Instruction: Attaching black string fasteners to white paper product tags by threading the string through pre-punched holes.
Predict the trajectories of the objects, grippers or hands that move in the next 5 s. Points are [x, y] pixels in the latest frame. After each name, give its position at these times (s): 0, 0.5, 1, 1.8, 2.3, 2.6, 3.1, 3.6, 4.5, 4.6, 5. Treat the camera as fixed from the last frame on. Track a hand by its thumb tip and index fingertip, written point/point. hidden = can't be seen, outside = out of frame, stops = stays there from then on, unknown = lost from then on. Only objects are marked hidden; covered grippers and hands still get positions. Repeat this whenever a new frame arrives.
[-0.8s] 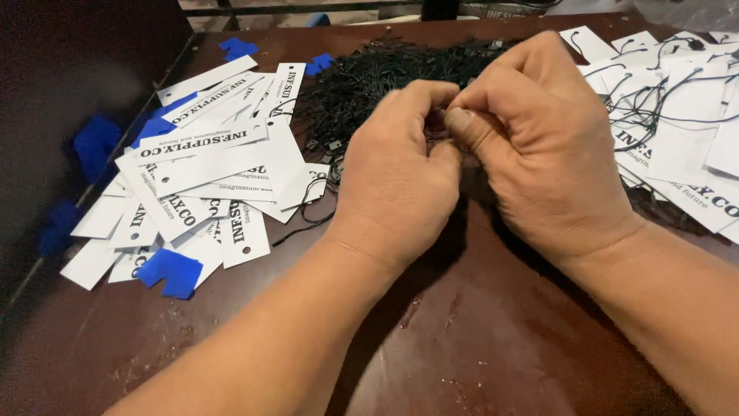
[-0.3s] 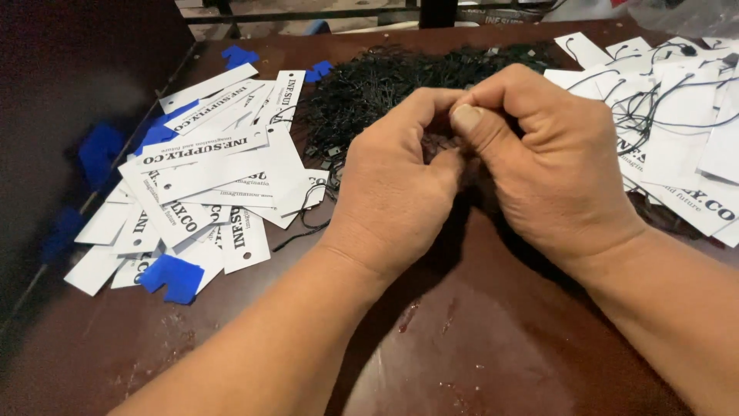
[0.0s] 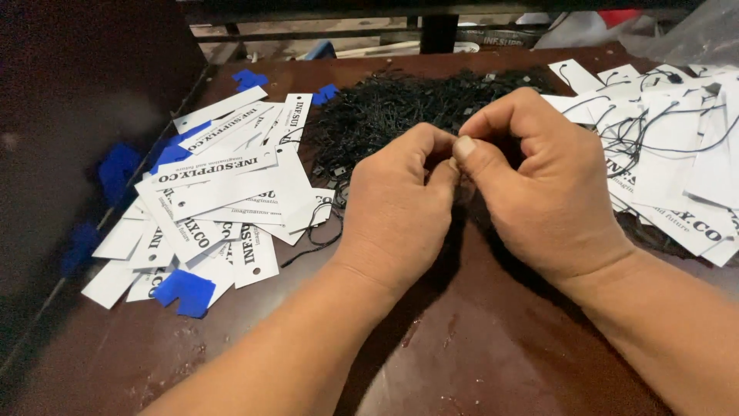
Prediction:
black string fastener: [455, 159] [506, 134] [589, 182] [624, 163] [593, 182] [588, 186] [586, 183] [644, 161] [630, 168] [636, 168] [560, 169]
left hand: [448, 164]/[463, 159] [452, 163]/[457, 165] [439, 170]/[450, 165] [434, 156]/[440, 163] [434, 154]/[441, 164] [433, 155]/[438, 162] [433, 154]/[438, 164] [427, 150]/[433, 155] [435, 161]/[441, 171] [437, 161]/[443, 172] [463, 169]/[461, 182]
right hand: [470, 141]/[470, 140] [520, 132]/[527, 133] [617, 174]/[629, 177] [669, 145]/[647, 141] [631, 163]/[608, 160] [625, 165]/[601, 169] [619, 167]/[595, 170] [724, 149]/[697, 124] [698, 147]/[683, 133] [702, 150]/[684, 136] [569, 192]/[554, 174]

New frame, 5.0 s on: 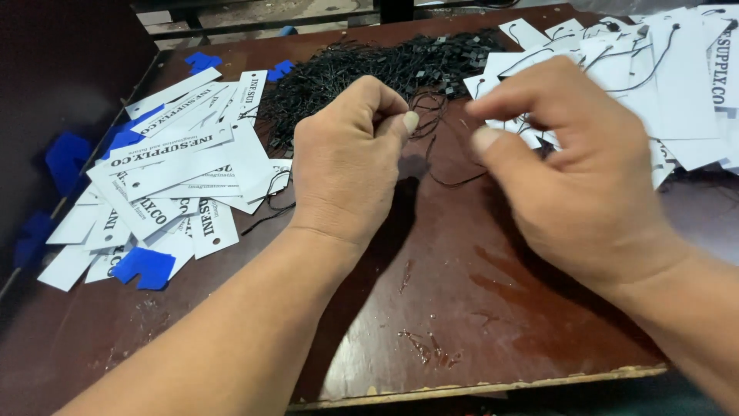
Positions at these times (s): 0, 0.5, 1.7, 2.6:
black string fastener: [491, 110] [416, 119] [441, 116] [447, 113]
white printed paper tag: [171, 148] [171, 148] [151, 160] [421, 167]
left hand: [404, 121]/[401, 132] [410, 118]/[405, 108] [188, 140]/[174, 128] [425, 153]/[440, 111]
right hand: [494, 125]/[478, 109] [419, 143]/[405, 145] [460, 103]/[461, 122] [456, 107]/[456, 120]

